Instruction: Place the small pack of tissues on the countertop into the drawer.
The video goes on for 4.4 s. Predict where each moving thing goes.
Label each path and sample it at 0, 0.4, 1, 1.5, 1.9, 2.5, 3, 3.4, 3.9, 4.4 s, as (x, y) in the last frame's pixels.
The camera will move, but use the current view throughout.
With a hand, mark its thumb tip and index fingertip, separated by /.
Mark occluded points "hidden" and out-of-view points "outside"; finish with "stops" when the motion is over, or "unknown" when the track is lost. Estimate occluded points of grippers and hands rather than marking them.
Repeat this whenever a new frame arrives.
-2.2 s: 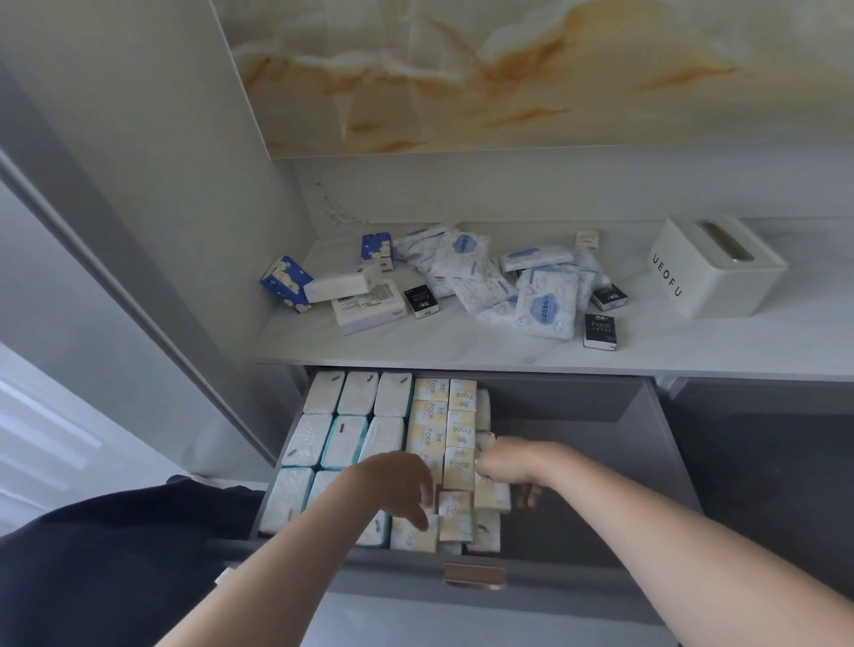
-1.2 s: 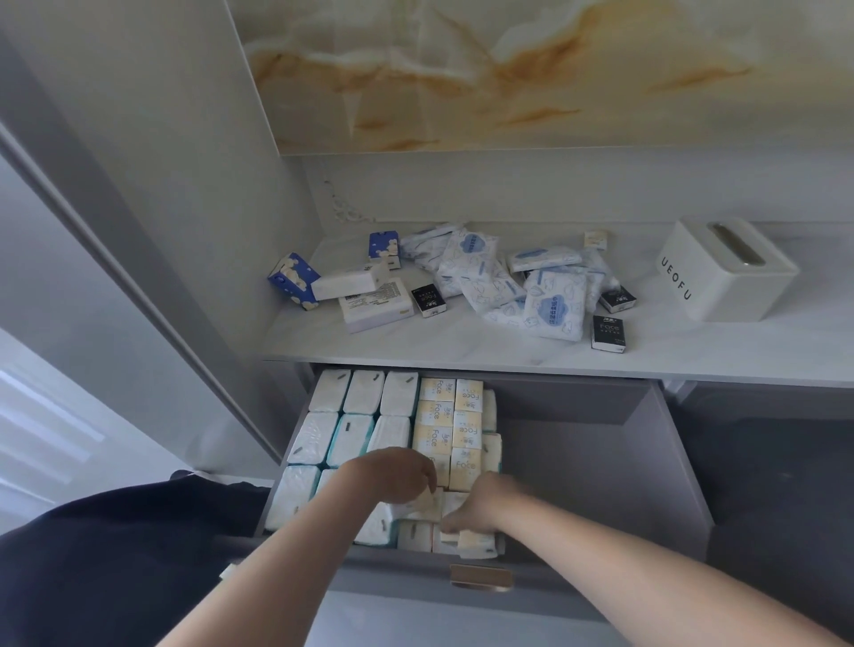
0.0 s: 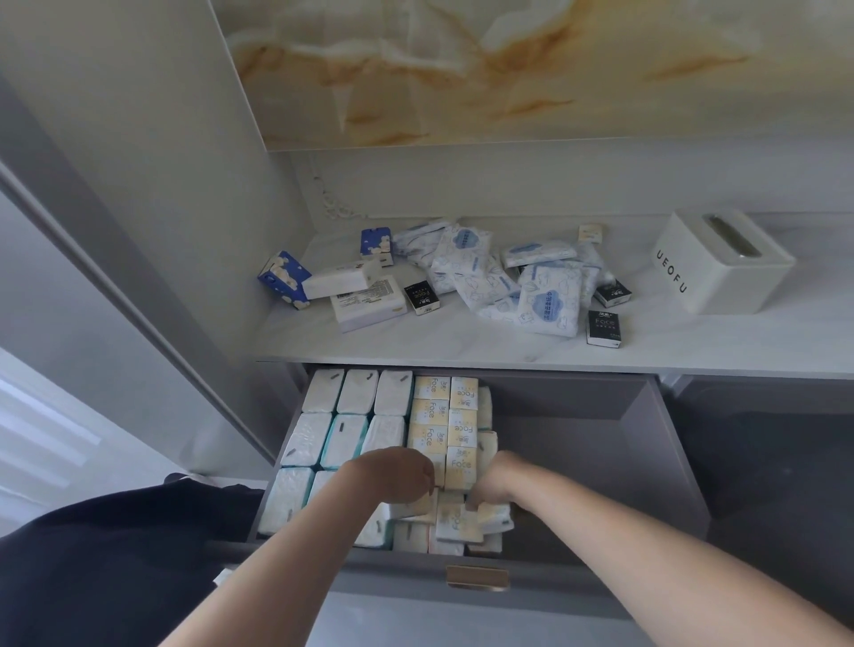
small yellow tissue pack: (495, 518) (495, 534) (497, 485) (462, 423) (457, 415) (450, 385) stops
small yellow tissue pack: (406, 507) (406, 530) (413, 484) (429, 421) (425, 412) (424, 386) stops
small black tissue pack: (422, 296) (422, 296) (422, 296) (422, 296) (422, 296) (422, 296) (422, 296) (422, 296) (427, 283) (473, 270)
small black tissue pack: (603, 328) (603, 328) (603, 328) (603, 328) (603, 328) (603, 328) (603, 328) (600, 326) (607, 300) (593, 304)
small black tissue pack: (612, 292) (612, 292) (612, 292) (612, 292) (612, 292) (612, 292) (612, 292) (612, 292) (606, 290) (595, 298)
left hand: (421, 473)/(429, 490) (443, 531)/(434, 528) (414, 448)/(427, 450) (424, 427)/(424, 394) (428, 420)/(428, 396) (417, 398)/(422, 384) (468, 350)/(472, 338) (541, 303)/(552, 288) (438, 313)/(428, 288) (489, 276)/(472, 256)
right hand: (470, 508)/(492, 480) (465, 522)/(492, 508) (498, 457)/(506, 472) (472, 429)/(473, 399) (460, 430)/(470, 387) (460, 402)/(457, 392) (523, 325)/(509, 328) (594, 346)/(584, 302) (606, 307)/(618, 280) (600, 308)/(613, 294)

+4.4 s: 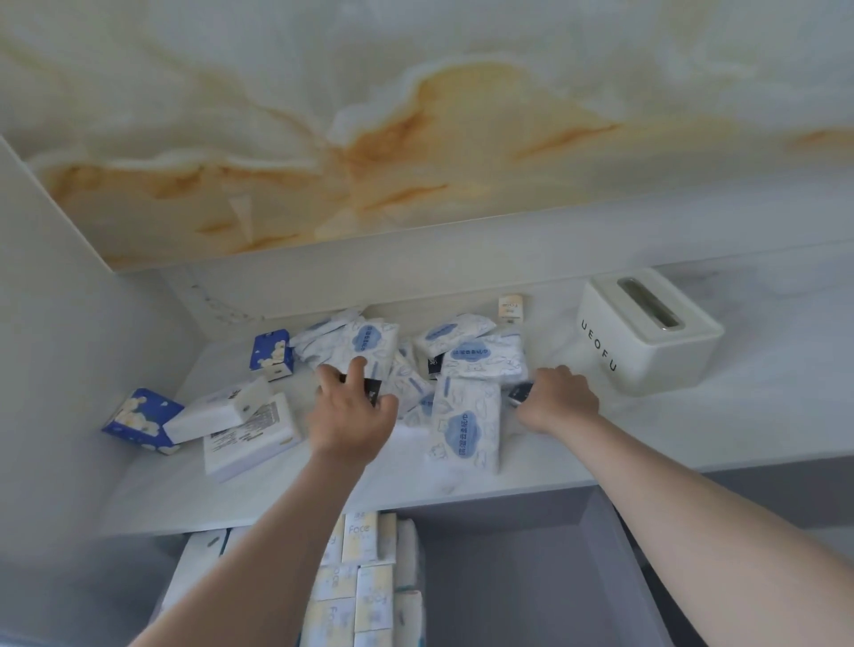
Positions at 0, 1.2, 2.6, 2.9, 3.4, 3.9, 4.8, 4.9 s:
small black tissue pack: (363, 388) (439, 353) outside outside outside outside stops
small black tissue pack: (520, 394) hidden (339, 590) (349, 596) (379, 604) (387, 590) outside outside
small black tissue pack: (519, 390) (508, 311) (321, 602) (332, 609) (364, 619) (358, 599) (351, 592) (351, 592)
small black tissue pack: (436, 363) (444, 351) (256, 636) (278, 642) outside outside stops
small yellow tissue pack: (510, 308) (504, 307) (309, 603) stops
left hand: (382, 393)/(362, 370) (449, 366)/(447, 334) outside/(286, 636) outside/(285, 614) outside outside/(299, 637) outside/(320, 642) outside/(315, 638)
right hand: (524, 405)/(538, 383) (509, 321)/(509, 293) (314, 626)/(301, 576) (313, 640)/(313, 589) outside/(349, 611) (368, 632)/(366, 564) outside outside/(328, 645)

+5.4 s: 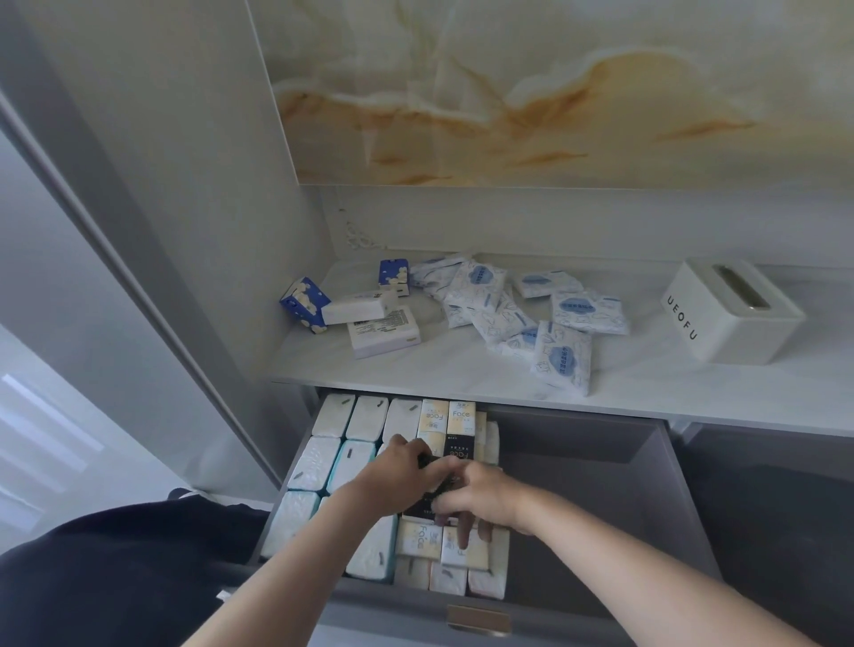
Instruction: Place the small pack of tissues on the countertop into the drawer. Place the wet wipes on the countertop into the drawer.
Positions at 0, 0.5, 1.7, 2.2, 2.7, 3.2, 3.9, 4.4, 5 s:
small black tissue pack: (422, 507) (422, 548) (419, 535) stops
small black tissue pack: (427, 464) (430, 489) (426, 493) stops
bunch of white and blue wet wipe packs: (563, 358) (563, 358) (563, 358) (563, 358) (539, 342) (510, 342) (545, 335) (477, 338) (483, 410)
left hand: (462, 475)/(435, 458) (437, 534)/(425, 519) (421, 497)/(423, 467) (495, 356)/(497, 337) (467, 327)/(490, 302) (469, 364)/(461, 332) (458, 344)/(420, 321) (448, 339)/(452, 327) (485, 427)/(474, 379)
right hand: (434, 506)/(429, 486) (436, 563)/(438, 563) (489, 467)/(470, 450) (559, 333)/(591, 323) (527, 356)/(551, 311) (506, 348)/(511, 320) (533, 328)/(562, 312) (475, 330)/(476, 317) (488, 411)/(498, 351)

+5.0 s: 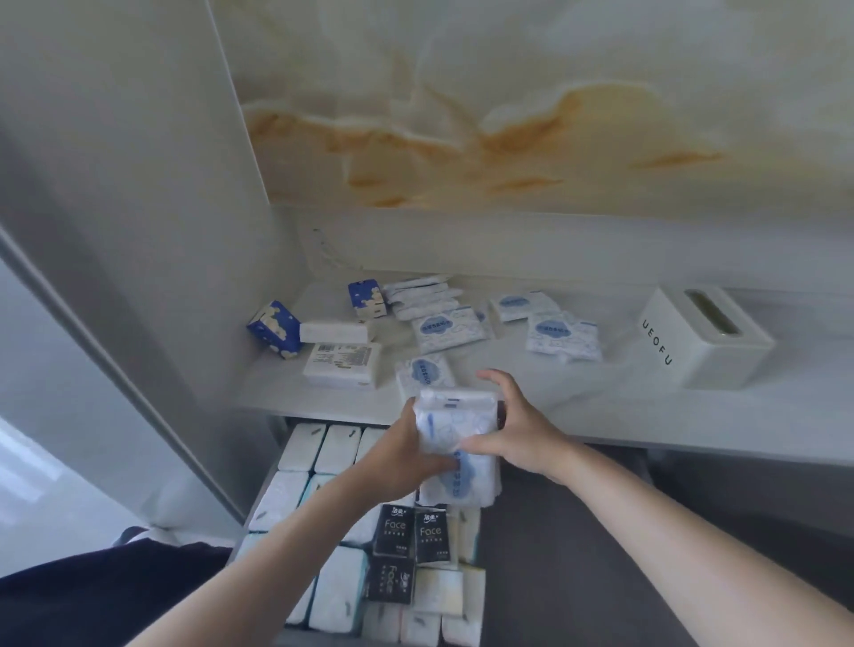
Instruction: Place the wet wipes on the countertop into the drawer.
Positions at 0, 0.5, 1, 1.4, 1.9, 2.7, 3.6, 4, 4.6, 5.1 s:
bunch of white and blue wet wipe packs: (456, 447) (528, 511) (512, 477) (510, 470) (513, 473) (505, 493) stops
bunch of white and blue wet wipe packs: (424, 376) (424, 376) (424, 376) (424, 376) (424, 376) (429, 378) (417, 357) (400, 338) (404, 349) (407, 346)
white and blue wet wipe pack: (448, 328) (448, 328) (448, 328) (448, 328) (448, 328) (448, 328) (448, 328) (450, 326) (451, 339) (464, 361)
left hand: (458, 465)/(447, 413) (501, 531)/(499, 471) (494, 490)/(500, 445) (475, 487)/(498, 446) (478, 486)/(500, 446) (450, 428)/(463, 403) (397, 380)/(413, 350) (383, 327)/(386, 320) (379, 329)/(379, 344) (381, 326)/(384, 336)
right hand: (462, 448)/(473, 382) (558, 521)/(556, 502) (518, 500)/(523, 472) (510, 501)/(511, 482) (540, 497)/(538, 463) (490, 431)/(486, 431) (424, 360)/(421, 358) (442, 332)/(443, 322) (434, 343)/(463, 315) (438, 361)/(457, 334)

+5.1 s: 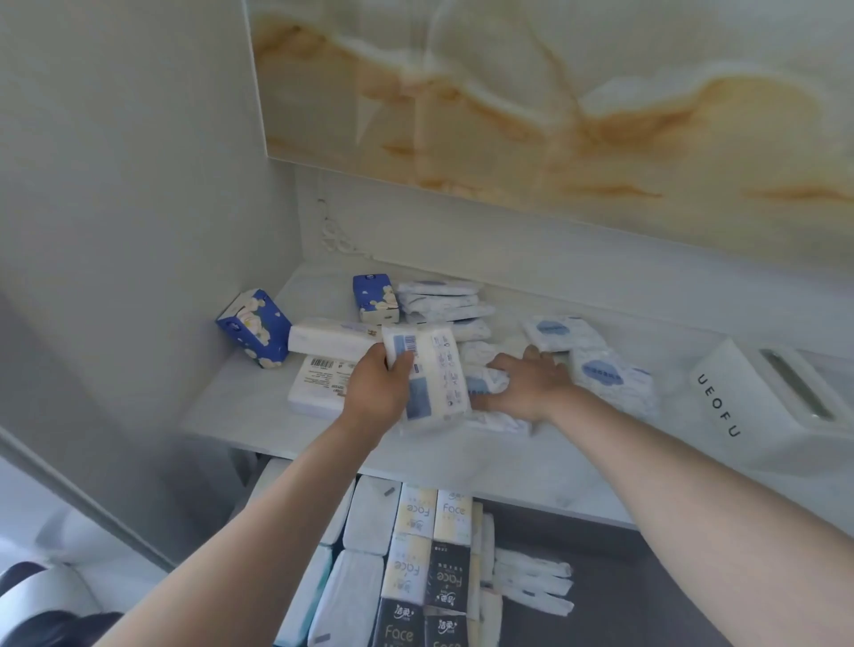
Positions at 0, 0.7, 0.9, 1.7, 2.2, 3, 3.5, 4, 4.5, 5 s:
bunch of white and blue wet wipe packs: (430, 375) (458, 429) (447, 431) (515, 448) (548, 511) (551, 599) outside (526, 599) (514, 565) (513, 554)
white and blue wet wipe pack: (491, 396) (510, 392) (504, 398) (549, 472) (613, 535) (600, 631) outside (561, 611) (544, 571) (545, 560)
left hand: (403, 348)/(404, 360) (442, 416)/(438, 422) (429, 410)/(395, 395) (502, 440)/(499, 436) (576, 554)/(540, 521) outside/(565, 588) outside/(546, 643) outside/(549, 550) (516, 597)/(538, 518) (518, 584)/(541, 520)
right hand: (467, 399)/(487, 363) (507, 414)/(503, 441) (513, 415)/(514, 381) (557, 463)/(550, 453) (619, 538)/(608, 511) outside/(606, 564) outside/(594, 639) outside/(568, 621) (558, 620)/(550, 573) (546, 613)/(553, 533)

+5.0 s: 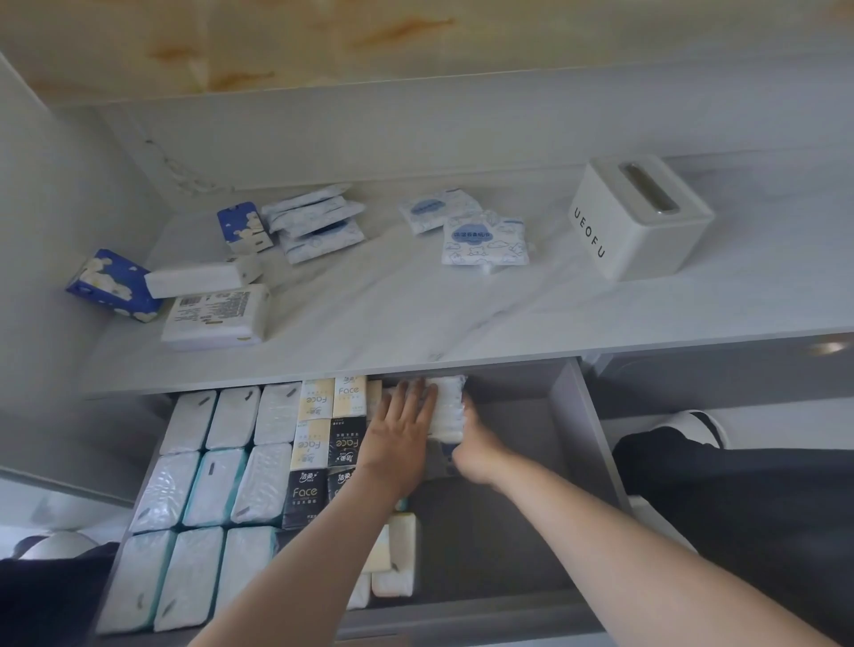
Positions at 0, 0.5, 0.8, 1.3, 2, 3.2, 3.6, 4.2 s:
bunch of white and blue wet wipe packs: (444, 419) (446, 436) (438, 440) stops
bunch of white and blue wet wipe packs: (484, 241) (484, 241) (484, 241) (474, 238) (447, 277) (386, 392) (404, 434) (451, 465)
left hand: (416, 434)/(427, 379) (431, 425)/(437, 382) (448, 337)/(465, 319) (420, 246)/(438, 213) (401, 252)/(387, 251) (329, 385)/(344, 386) (378, 414)/(380, 413) (460, 502)/(436, 462)
right hand: (449, 450)/(454, 388) (502, 427)/(495, 377) (504, 319)/(486, 315) (478, 242)/(515, 221) (462, 286)/(472, 237) (400, 396)/(397, 371) (428, 422)/(411, 389) (471, 496)/(472, 463)

